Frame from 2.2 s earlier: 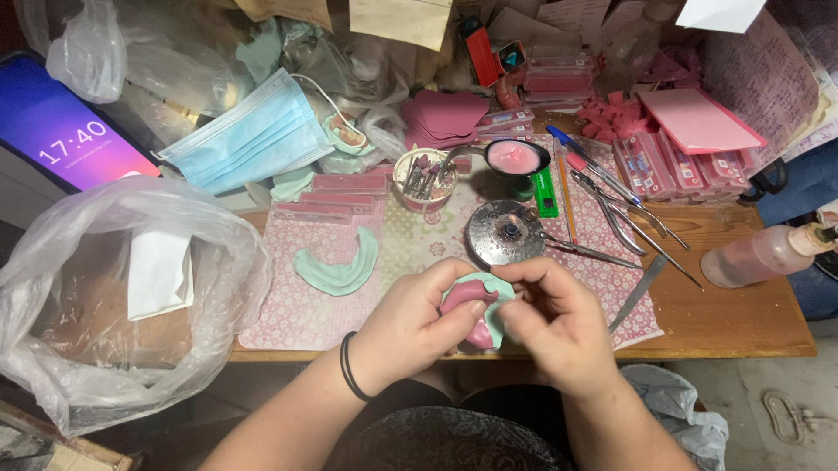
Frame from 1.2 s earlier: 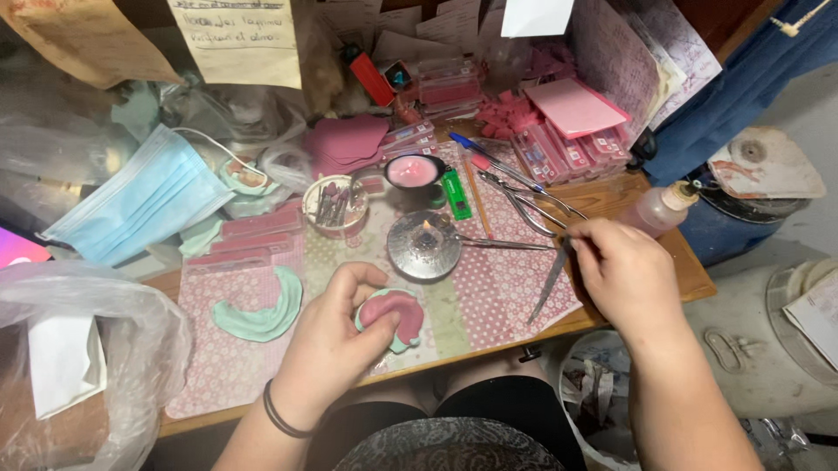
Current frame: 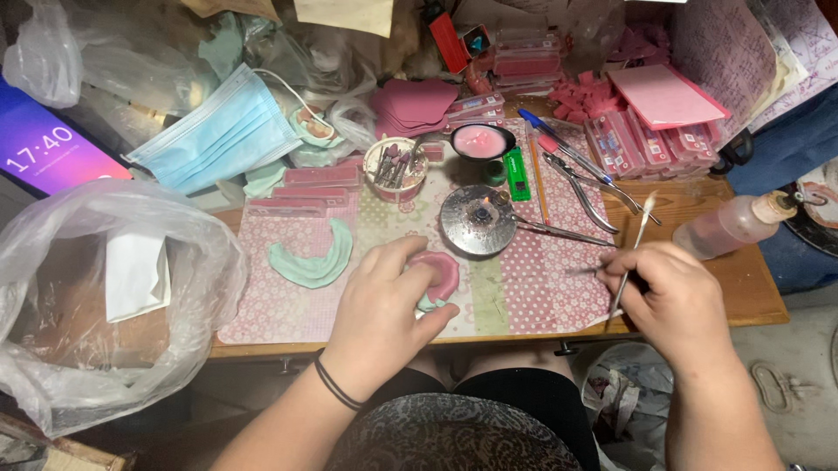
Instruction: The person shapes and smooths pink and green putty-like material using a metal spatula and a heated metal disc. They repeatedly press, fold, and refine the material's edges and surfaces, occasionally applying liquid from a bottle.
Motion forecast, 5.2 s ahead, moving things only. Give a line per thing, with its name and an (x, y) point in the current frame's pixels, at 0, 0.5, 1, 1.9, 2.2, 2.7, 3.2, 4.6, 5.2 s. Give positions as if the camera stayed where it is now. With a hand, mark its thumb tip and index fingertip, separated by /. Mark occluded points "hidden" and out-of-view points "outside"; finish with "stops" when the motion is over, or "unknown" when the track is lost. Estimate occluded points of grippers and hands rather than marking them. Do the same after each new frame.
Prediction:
double-ended metal wax spatula: (632, 258) (566, 234) (556, 239) (556, 237) (557, 236) (557, 237) (558, 238) (533, 316) (547, 264)
flat steel scalpel: (596, 270) (617, 259) stops
left hand: (453, 311)/(428, 288) (452, 325)/(427, 297) (446, 326)/(439, 300) (445, 322)/(439, 299) (447, 323)/(438, 300) (446, 322)/(436, 304) (445, 322)/(437, 304) (448, 321)/(440, 300) (455, 323)/(423, 298)
right hand: (602, 276)/(615, 273) (572, 218)/(544, 221) (565, 229)/(540, 224) (566, 232)/(542, 226) (566, 233)/(542, 226) (565, 232)/(543, 227) (565, 233)/(543, 227) (512, 304)/(501, 311) (534, 258)/(524, 237)

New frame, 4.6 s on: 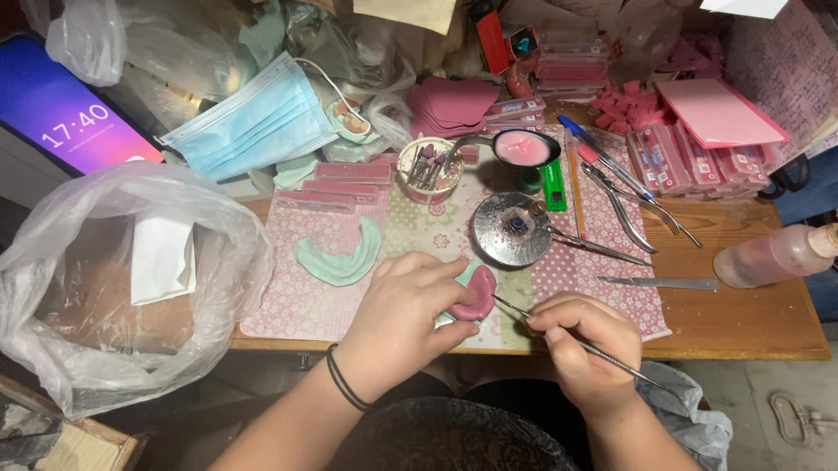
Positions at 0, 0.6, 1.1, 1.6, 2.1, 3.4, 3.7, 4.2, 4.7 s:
green dental cast with pink base plate: (470, 292) (468, 290) (465, 290) (465, 288) (465, 289) (467, 289) (464, 289) (467, 293) (449, 300)
double-ended metal wax spatula: (576, 340) (592, 284) (589, 289) (592, 297) (567, 328) (559, 371) (622, 355) (677, 234) (667, 235)
right hand: (547, 322)/(534, 328) (573, 276)/(562, 251) (574, 277)/(557, 246) (572, 283)/(556, 250) (541, 314)/(529, 315) (526, 345)/(515, 350) (584, 344)/(559, 320) (698, 236)/(681, 233) (634, 206)/(639, 197)

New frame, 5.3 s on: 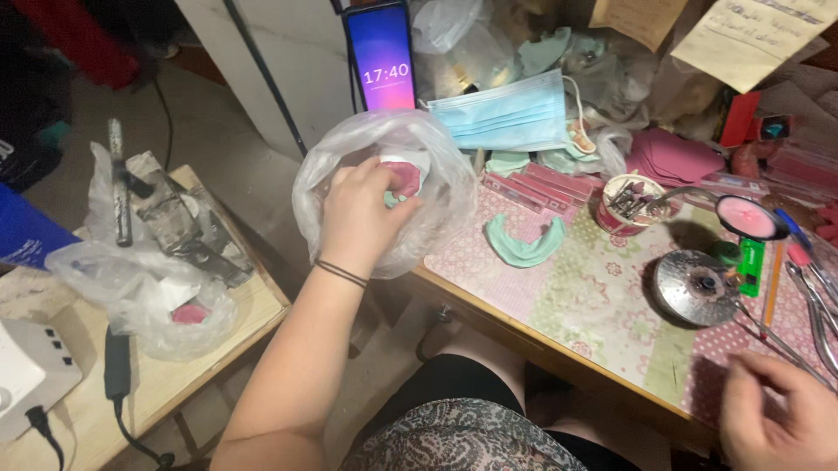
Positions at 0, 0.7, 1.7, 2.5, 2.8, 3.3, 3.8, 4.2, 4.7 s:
green horseshoe-shaped dental cast: (525, 249) (552, 266) (631, 348) stops
flat pink base plate sheet: (678, 157) (678, 157) (696, 166) (708, 209) (692, 334) (750, 295) (739, 295) (725, 295) (672, 275)
left hand: (417, 202)/(399, 192) (552, 293)/(552, 268) (665, 187)/(668, 169) (701, 241)/(680, 205) (672, 364)/(667, 302) (710, 204)/(690, 192) (688, 215)/(663, 220) (685, 233)/(651, 248) (659, 239)/(640, 259)
right hand: (739, 360)/(740, 353) (750, 368)/(754, 367) (822, 389)/(818, 380) (789, 376)/(789, 370) (728, 357)/(766, 359) (793, 311)/(824, 318) (790, 314)/(816, 322) (774, 310)/(800, 318) (753, 310)/(775, 317)

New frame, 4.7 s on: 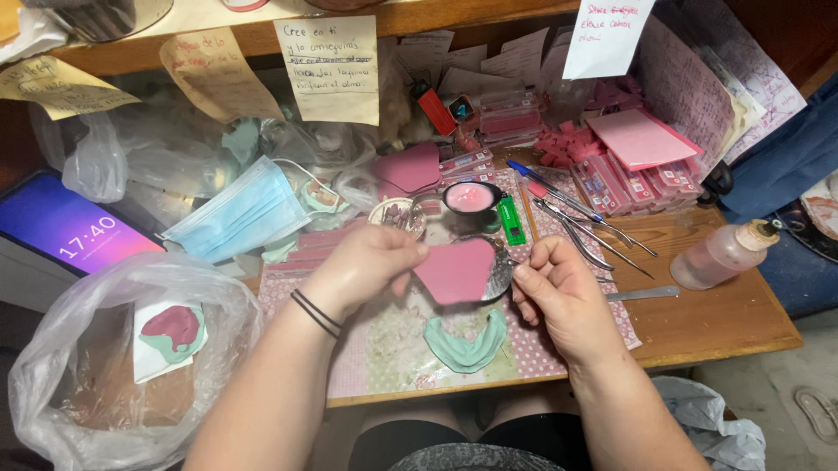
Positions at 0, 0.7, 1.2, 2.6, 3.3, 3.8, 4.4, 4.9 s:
flat pink base plate sheet: (457, 271) (483, 273) (513, 250) (484, 255) (484, 272) (507, 251) (454, 273) (481, 276)
left hand: (424, 252)/(424, 274) (443, 273)/(445, 272) (425, 240)/(414, 235) (450, 263)/(453, 259) (425, 238)/(424, 223) (427, 240)/(411, 247) (429, 244)/(429, 270) (449, 261)/(451, 257)
right hand: (518, 268)/(534, 263) (514, 287)/(529, 272) (541, 261)/(557, 256) (537, 257)/(522, 262) (520, 273)/(537, 267) (542, 257)/(560, 256) (520, 266)/(536, 266) (541, 262)/(532, 267)

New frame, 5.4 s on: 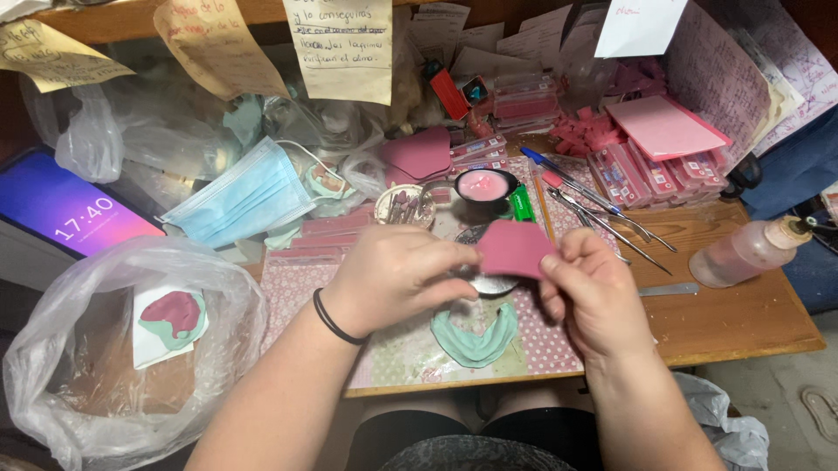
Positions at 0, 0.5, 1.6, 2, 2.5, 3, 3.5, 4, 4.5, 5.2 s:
flat pink base plate sheet: (516, 249) (528, 235) (477, 263) (486, 261) (503, 273) (523, 248) (507, 263) (466, 263) (482, 271) (517, 245)
left hand: (479, 290)/(475, 260) (450, 238)/(440, 229) (447, 262)/(444, 279) (457, 259)/(440, 284) (457, 251)/(458, 255) (432, 224)/(437, 210) (452, 245)/(447, 262) (434, 242)/(439, 262) (447, 247)/(449, 264) (445, 244)/(442, 235)
right hand: (545, 260)/(565, 257) (554, 248)/(575, 247) (552, 252)/(563, 261) (552, 251)/(559, 259) (539, 271)/(549, 249) (557, 252)/(576, 242) (541, 264)/(559, 254) (531, 266)/(549, 260) (538, 264)/(552, 261) (551, 259)/(570, 253)

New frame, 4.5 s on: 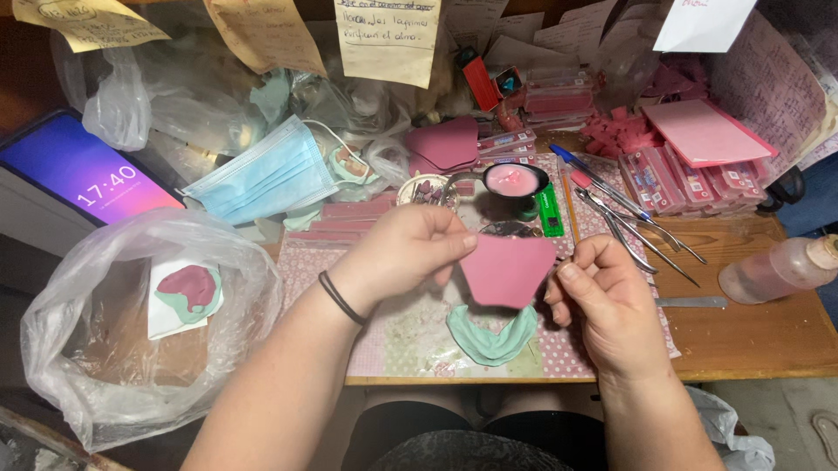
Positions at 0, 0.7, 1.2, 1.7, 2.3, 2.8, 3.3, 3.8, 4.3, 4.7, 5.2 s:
flat pink base plate sheet: (505, 270) (542, 246) (514, 263) (504, 257) (488, 237) (511, 276) (514, 271) (509, 288) (500, 271) (514, 264) (553, 240)
left hand: (472, 242)/(471, 259) (470, 238)/(468, 229) (465, 225)/(442, 213) (470, 246)/(471, 267) (455, 226)/(452, 246) (471, 244)/(476, 243) (456, 226)/(456, 217) (475, 250)/(471, 262) (471, 243)/(471, 258) (477, 244)/(483, 249) (483, 254)/(485, 239)
right hand: (564, 267)/(578, 264) (577, 262)/(597, 258) (548, 280)/(569, 271) (550, 272)/(572, 268) (572, 260)/(584, 267) (565, 273)/(566, 255) (555, 276)/(579, 264) (550, 287)/(573, 276) (560, 266)/(581, 262) (575, 261)/(582, 264) (588, 257)/(613, 255)

